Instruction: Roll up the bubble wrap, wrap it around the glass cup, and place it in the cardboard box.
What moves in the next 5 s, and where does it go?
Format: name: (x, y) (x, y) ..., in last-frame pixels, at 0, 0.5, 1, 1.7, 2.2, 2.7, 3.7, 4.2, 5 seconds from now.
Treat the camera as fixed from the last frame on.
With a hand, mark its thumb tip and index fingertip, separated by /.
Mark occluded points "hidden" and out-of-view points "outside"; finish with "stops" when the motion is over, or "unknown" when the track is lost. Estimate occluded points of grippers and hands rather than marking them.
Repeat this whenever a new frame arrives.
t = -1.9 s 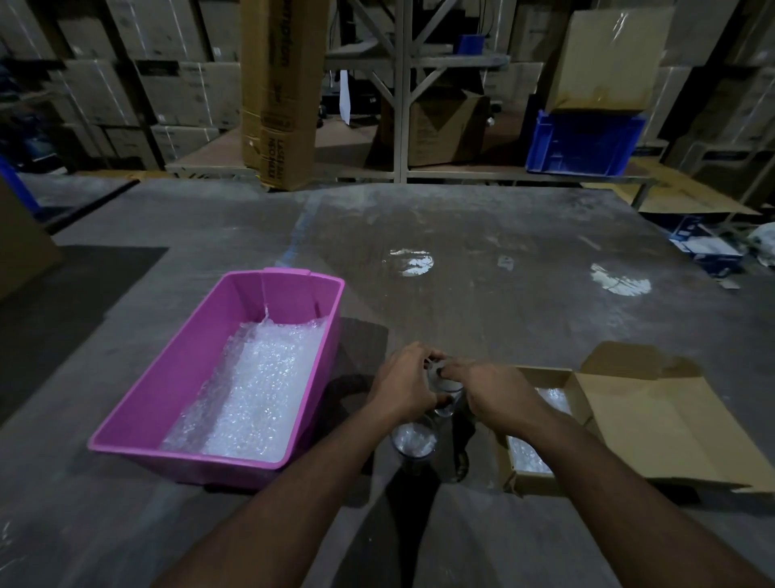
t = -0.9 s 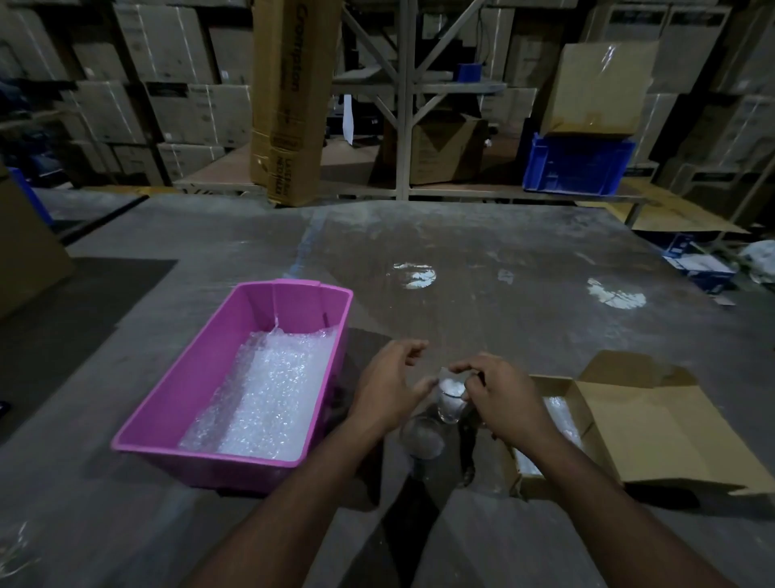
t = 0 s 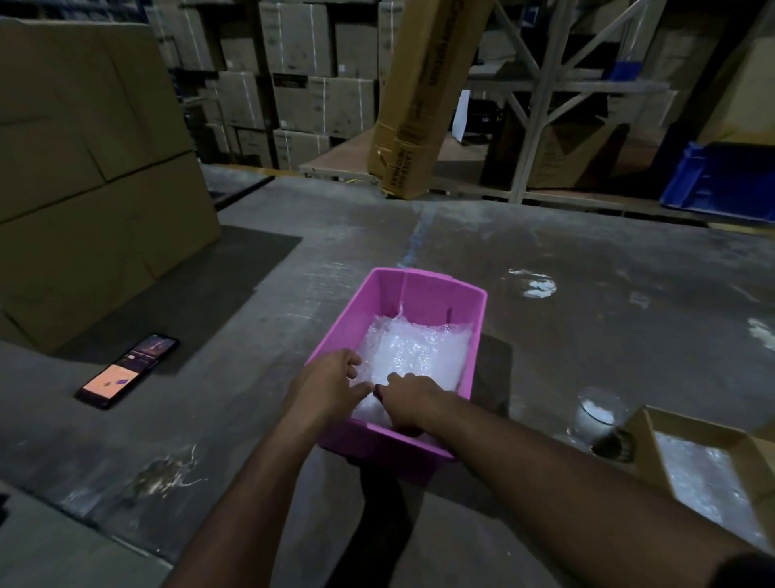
long bubble wrap sheet: (412, 361) (405, 364) (387, 370) (471, 358) (526, 343) (511, 354) (521, 377) (500, 359) (512, 372)
left hand: (373, 384)/(359, 361) (374, 380)/(360, 342) (381, 323)/(388, 314) (420, 272)/(427, 286) (524, 343)/(507, 324) (496, 337)/(499, 342) (470, 253)/(485, 250) (501, 267)/(436, 222) (486, 301)/(474, 260)
right hand: (399, 417)/(381, 390) (397, 389)/(397, 396) (412, 340)/(403, 326) (536, 329)/(530, 318) (527, 307)/(525, 299) (512, 315)/(516, 310) (598, 232)/(521, 249) (545, 256)/(555, 224) (541, 295)/(551, 251)

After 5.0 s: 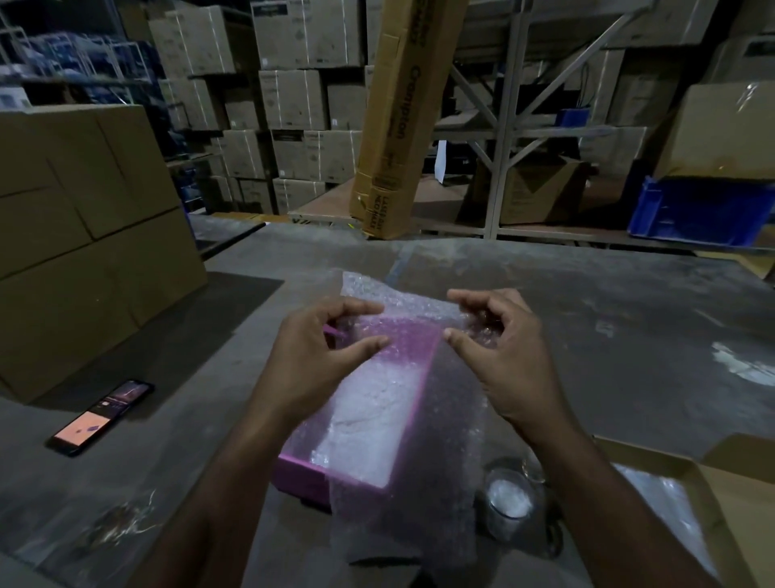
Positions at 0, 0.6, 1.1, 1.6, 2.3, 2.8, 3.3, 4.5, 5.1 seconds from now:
long bubble wrap sheet: (403, 406) (402, 399) (402, 400) (417, 383) (424, 385) (417, 372) (428, 356) (422, 355) (425, 345)
left hand: (387, 341)/(380, 304) (354, 307)/(340, 307) (401, 358)/(393, 309) (383, 325)/(379, 291) (400, 340)/(392, 328) (370, 327)/(376, 294) (405, 346)/(393, 339) (402, 329)/(383, 286) (399, 331)/(401, 334)
right hand: (442, 333)/(447, 293) (464, 320)/(480, 297) (438, 360)/(444, 327) (462, 334)/(468, 296) (464, 333)/(461, 341) (451, 349)/(448, 332) (467, 337)/(460, 319) (444, 376)/(447, 341) (451, 363)/(458, 322)

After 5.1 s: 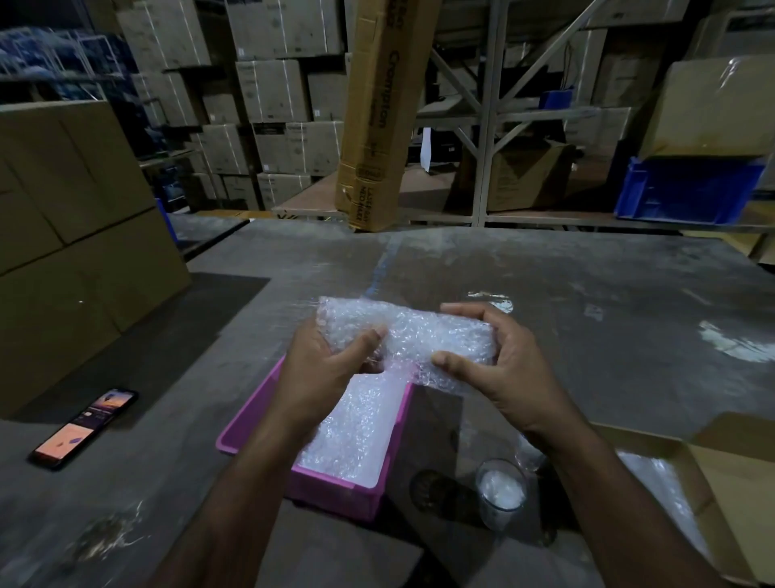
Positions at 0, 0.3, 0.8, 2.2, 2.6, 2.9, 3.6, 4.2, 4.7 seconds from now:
clear glass cup: (528, 456) (528, 456) (528, 456) (540, 439) (537, 440) (537, 440) (532, 436) stops
long bubble wrap sheet: (408, 341) (415, 345) (437, 361) (545, 414) (537, 421) (533, 425) (526, 425) (533, 433) (530, 422)
left hand: (381, 328)/(383, 330) (401, 347)/(382, 344) (421, 363)/(407, 353) (527, 434)/(519, 389) (525, 426)/(533, 412) (524, 425)/(533, 420) (527, 445)/(525, 403) stops
right hand: (435, 358)/(442, 315) (438, 354)/(452, 330) (456, 359)/(465, 333) (546, 416)/(546, 401) (527, 425)/(536, 411) (551, 427)/(540, 422) (542, 413)/(539, 413) (543, 434)/(514, 419) (545, 457)/(516, 433)

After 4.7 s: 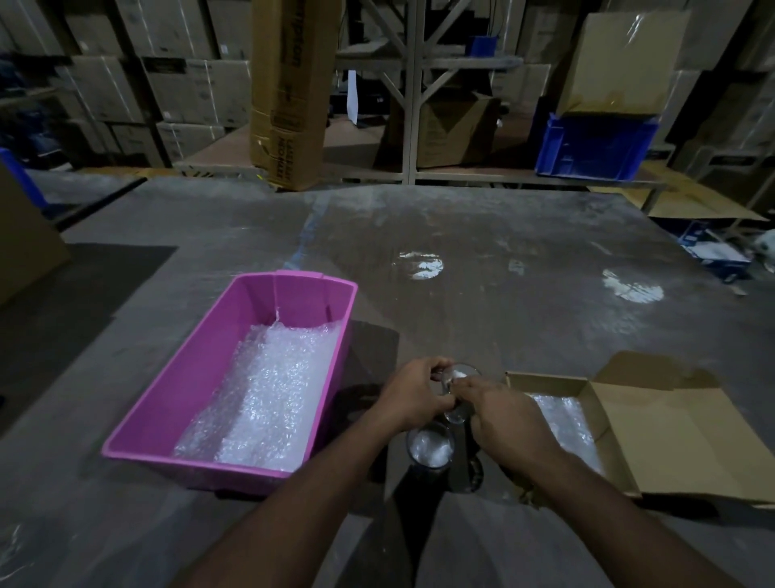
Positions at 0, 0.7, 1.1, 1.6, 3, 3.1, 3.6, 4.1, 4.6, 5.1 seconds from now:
clear glass cup: (458, 393) (458, 396) (458, 394) (459, 394) (464, 395) (465, 396) (466, 396) (515, 377) (583, 398) (577, 400)
long bubble wrap sheet: (458, 381) (458, 383) (460, 386) (458, 387) (462, 386) (464, 386) (466, 388) (516, 367) (587, 389) (580, 399)
left hand: (456, 397)/(453, 362) (455, 401)/(450, 364) (455, 400)/(450, 364) (460, 398)/(450, 361) (460, 400)/(449, 364) (460, 401)/(450, 367) (466, 410)/(452, 363) (520, 381)/(489, 320) (581, 393)/(552, 328) (559, 421)/(550, 381)
right hand: (472, 413)/(445, 392) (481, 398)/(467, 394) (469, 397)/(449, 380) (468, 393)/(451, 382) (490, 412)/(451, 387) (493, 408)/(454, 386) (497, 403)/(473, 387) (534, 416)/(557, 361) (558, 409)/(595, 336) (582, 415)/(587, 375)

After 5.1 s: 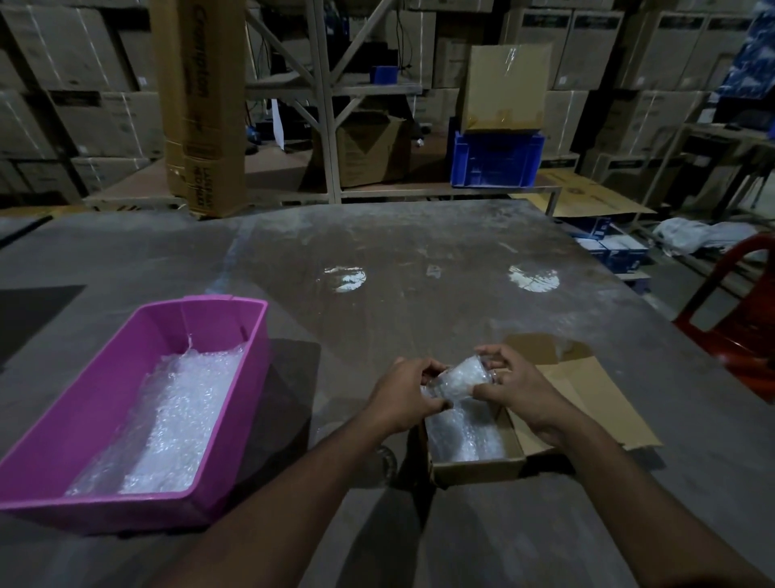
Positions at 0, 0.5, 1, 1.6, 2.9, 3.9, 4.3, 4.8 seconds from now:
clear glass cup: (458, 381) (457, 396) stops
clear glass cup: (334, 448) (334, 448) (334, 448) (334, 448) (334, 448) (415, 407) (458, 403) (456, 424)
long bubble wrap sheet: (460, 379) (462, 395) stops
left hand: (454, 404)/(446, 369) (437, 405)/(439, 375) (436, 405)/(438, 382) (436, 404)/(436, 383) (326, 390)/(327, 378) (423, 435)/(415, 380) (462, 425)/(445, 390) (455, 440)/(443, 394)
right hand: (470, 394)/(472, 358) (469, 411)/(469, 370) (468, 416)/(472, 380) (467, 415)/(471, 377) (335, 483)/(338, 399) (427, 411)/(435, 364) (455, 440)/(463, 389) (474, 443)/(459, 400)

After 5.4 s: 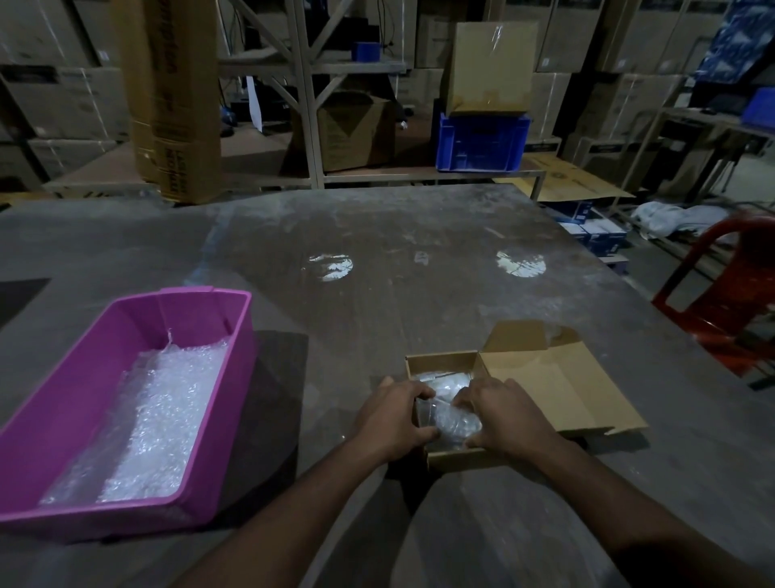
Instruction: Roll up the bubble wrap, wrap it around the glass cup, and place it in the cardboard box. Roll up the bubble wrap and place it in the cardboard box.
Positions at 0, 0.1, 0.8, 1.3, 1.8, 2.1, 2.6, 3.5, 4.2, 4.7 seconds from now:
bubble wrap sheet: (150, 424) (150, 424) (150, 424) (150, 424) (150, 424) (150, 424) (140, 418) (133, 417) (148, 340) (287, 354)
left hand: (441, 428)/(434, 387) (441, 428)/(434, 390) (442, 429)/(437, 383) (345, 375)/(337, 367) (118, 423)/(97, 409) (116, 447)/(99, 411) (121, 450)/(101, 392) (131, 407)/(69, 348) (58, 278)/(58, 308) (241, 304)/(221, 252)
right hand: (458, 437)/(449, 395) (460, 438)/(449, 397) (463, 436)/(458, 404) (374, 403)/(361, 395) (144, 423)/(141, 409) (173, 460)/(178, 412) (194, 403)/(186, 409) (177, 348)/(168, 349) (263, 269)/(268, 249) (365, 302)/(351, 290)

